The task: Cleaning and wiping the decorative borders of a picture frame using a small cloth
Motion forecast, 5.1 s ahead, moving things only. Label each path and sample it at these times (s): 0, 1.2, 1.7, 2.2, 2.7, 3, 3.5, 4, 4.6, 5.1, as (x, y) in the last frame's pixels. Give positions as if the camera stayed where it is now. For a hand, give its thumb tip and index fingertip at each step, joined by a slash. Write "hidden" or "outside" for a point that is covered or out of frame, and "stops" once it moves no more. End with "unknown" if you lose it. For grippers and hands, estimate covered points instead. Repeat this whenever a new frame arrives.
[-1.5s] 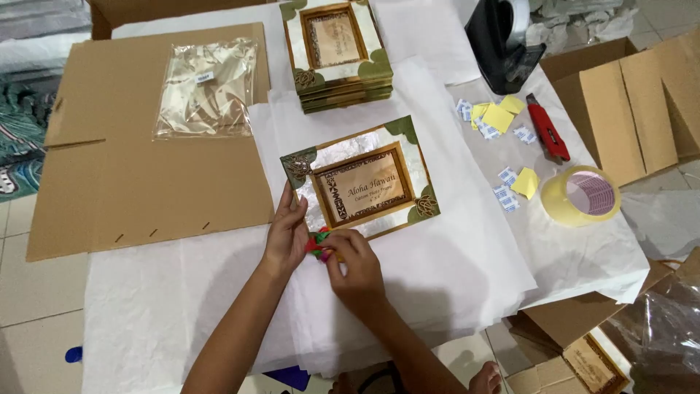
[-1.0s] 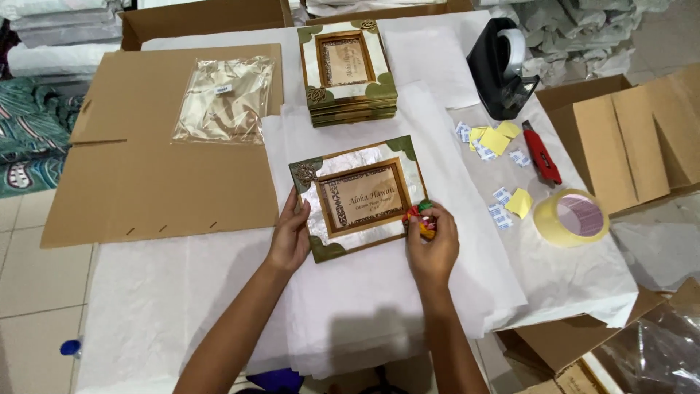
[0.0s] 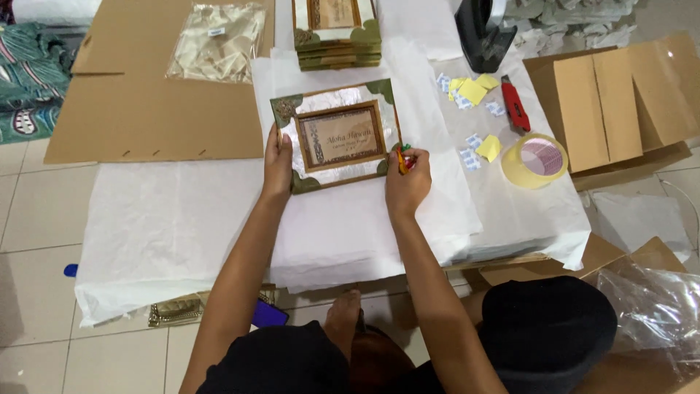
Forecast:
small red and green cloth: (406, 159) (384, 162) (364, 175) (366, 184) (406, 134) (380, 135) (355, 172) (356, 170) (370, 149) (367, 152)
left hand: (287, 133)/(279, 117) (289, 108)/(273, 102) (280, 110)/(287, 104) (279, 98)/(285, 95) (281, 105)/(287, 99) (280, 103)/(285, 103) (275, 104)/(283, 105) (277, 101)/(282, 107) (279, 107)/(280, 102) (278, 102)/(283, 98)
right hand: (394, 155)/(405, 156) (375, 168)/(376, 164) (365, 178)/(368, 179) (360, 191)/(355, 179) (398, 131)/(398, 127) (374, 144)/(377, 130) (356, 174)/(352, 164) (361, 179)/(357, 173) (373, 163)/(373, 150) (375, 167)/(368, 146)

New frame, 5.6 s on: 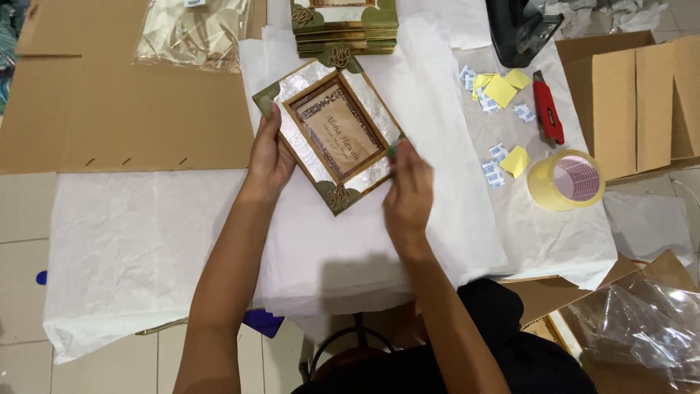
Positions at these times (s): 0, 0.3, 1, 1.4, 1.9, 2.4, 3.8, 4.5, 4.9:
small red and green cloth: (394, 152) (403, 139) (400, 146) (392, 154) (397, 150) (395, 157) (402, 160) (379, 168) (360, 172)
left hand: (274, 99)/(279, 93) (275, 97)/(278, 92) (279, 104)/(281, 99) (293, 115)/(283, 101) (291, 110)/(283, 96) (288, 104)/(285, 92) (284, 104)/(285, 91) (288, 103)/(285, 91) (290, 106)/(287, 96)
right hand: (400, 169)/(398, 146) (406, 163)/(403, 138) (404, 166)/(400, 146) (396, 174)/(388, 157) (402, 170)/(392, 152) (402, 170)/(393, 155) (398, 168)/(395, 147) (377, 179)/(372, 166) (358, 184)/(354, 173)

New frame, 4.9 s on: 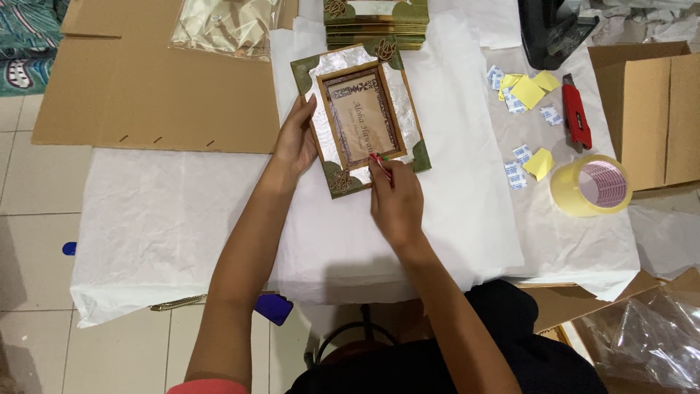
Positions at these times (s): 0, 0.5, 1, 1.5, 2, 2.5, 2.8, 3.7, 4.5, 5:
small red and green cloth: (378, 163) (373, 164) (355, 171) (360, 171) (358, 170) (364, 179) (358, 175) (361, 185) (357, 182) (365, 176)
right hand: (376, 175)/(372, 163) (375, 178)/(369, 166) (359, 185)/(350, 177) (365, 184)/(353, 172) (360, 186)/(359, 170) (366, 187)/(363, 174) (362, 188)/(355, 173) (366, 192)/(359, 179) (362, 190)/(356, 177) (363, 187)/(357, 175)

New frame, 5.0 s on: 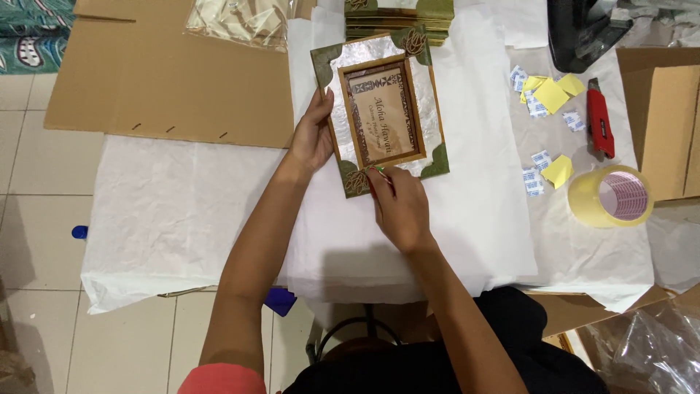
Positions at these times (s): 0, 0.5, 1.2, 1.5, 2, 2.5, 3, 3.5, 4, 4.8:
small red and green cloth: (378, 174) (381, 172) (375, 173) (385, 178) (389, 176) (386, 172) (381, 174) (384, 172) (388, 172) (400, 172)
right hand: (375, 185)/(370, 173) (375, 185)/(370, 170) (375, 186)/(369, 176) (389, 183)/(385, 171) (384, 182)/(378, 170) (387, 182)/(380, 167) (375, 184)/(369, 173) (382, 183)/(376, 171) (386, 183)/(380, 167) (400, 175)/(399, 166)

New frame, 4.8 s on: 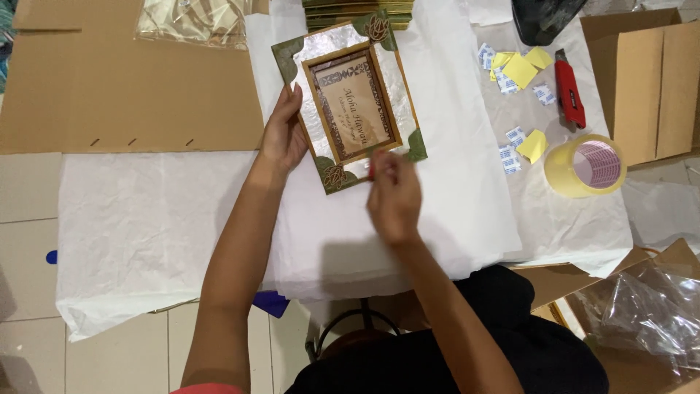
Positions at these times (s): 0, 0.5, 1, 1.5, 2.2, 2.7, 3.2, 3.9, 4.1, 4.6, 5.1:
small red and green cloth: (375, 165) (357, 168) (354, 161) (360, 173) (350, 166) (367, 168) (359, 174) (356, 175) (376, 170) (357, 172) (394, 170)
left hand: (301, 82)/(300, 72) (302, 81)/(300, 70) (302, 78)/(301, 69) (301, 79)/(299, 72) (307, 86)/(315, 71) stops
right hand: (376, 168)/(374, 160) (354, 178)/(348, 164) (354, 174)/(347, 164) (366, 183)/(361, 176) (376, 196)/(349, 168) (383, 197)/(369, 168) (338, 214)/(341, 177) (365, 195)/(346, 179) (386, 188)/(368, 171) (350, 188)/(340, 175) (404, 179)/(390, 167)

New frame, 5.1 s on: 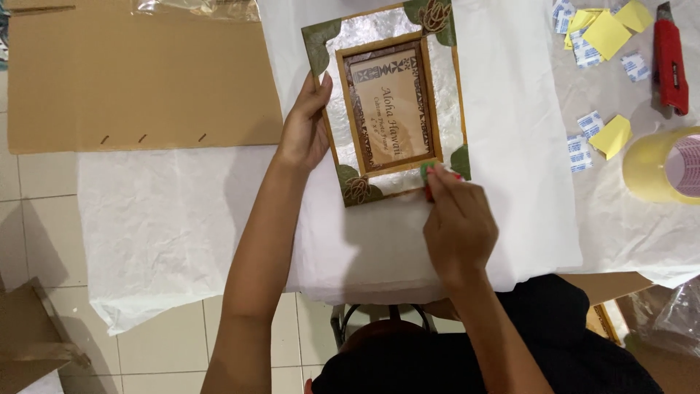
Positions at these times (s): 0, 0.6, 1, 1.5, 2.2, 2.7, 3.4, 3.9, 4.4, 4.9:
white picture frame with green corners: (388, 104) (389, 102) (388, 113) (388, 113) (389, 112) (388, 113) (393, 117) (408, 116) stops
small red and green cloth: (433, 175) (395, 186) (405, 175) (434, 180) (407, 184) (407, 184) (395, 195) (435, 209) (464, 196) (459, 188)
left hand: (330, 77)/(338, 52) (330, 76)/(339, 53) (327, 73)/(332, 51) (303, 65)/(315, 49) (296, 61)/(312, 44) (297, 61)/(317, 44) (299, 54)/(317, 48) (324, 82)/(336, 60) (338, 90)/(348, 84) (339, 96)/(346, 84)
right hand: (444, 186)/(429, 172) (399, 200)/(381, 189) (402, 193)/(409, 176) (444, 183)/(437, 168) (412, 195)/(404, 184) (405, 195)/(408, 188) (379, 215)/(392, 197) (427, 214)/(444, 186) (466, 201)/(455, 188) (470, 200)/(458, 194)

